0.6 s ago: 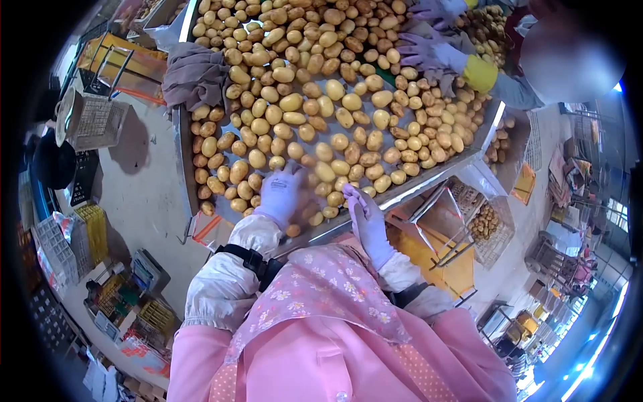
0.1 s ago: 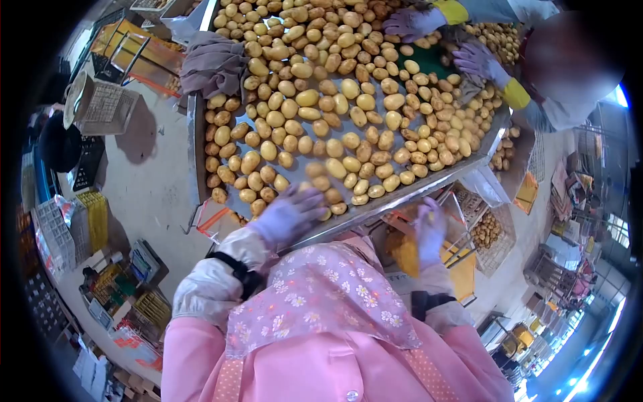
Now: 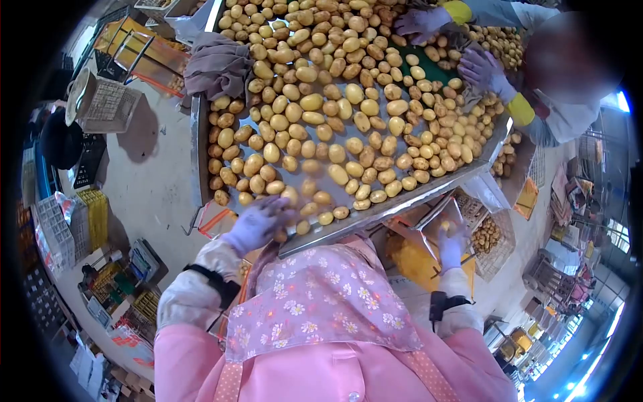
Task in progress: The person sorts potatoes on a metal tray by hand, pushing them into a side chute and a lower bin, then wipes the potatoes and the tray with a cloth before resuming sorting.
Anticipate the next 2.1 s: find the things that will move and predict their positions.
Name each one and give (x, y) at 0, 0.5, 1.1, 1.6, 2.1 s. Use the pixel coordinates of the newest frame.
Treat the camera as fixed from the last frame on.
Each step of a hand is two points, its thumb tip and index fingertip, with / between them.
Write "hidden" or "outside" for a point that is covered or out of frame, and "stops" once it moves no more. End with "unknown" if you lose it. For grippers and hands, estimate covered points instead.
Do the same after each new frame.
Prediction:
oblong yellow potato: (339, 174) (321, 174) hidden hidden hidden
round yellow potato: (271, 153) (258, 151) hidden hidden hidden
left hand: (278, 222)/(290, 210) (273, 182)/(276, 159) (300, 174)/(307, 151) (237, 186)/(239, 170) (255, 147)/(258, 131)
right hand: (443, 220)/(457, 211) (347, 189)/(336, 167) (374, 170)/(375, 145) (381, 149)/(388, 128) (356, 199)/(354, 181)

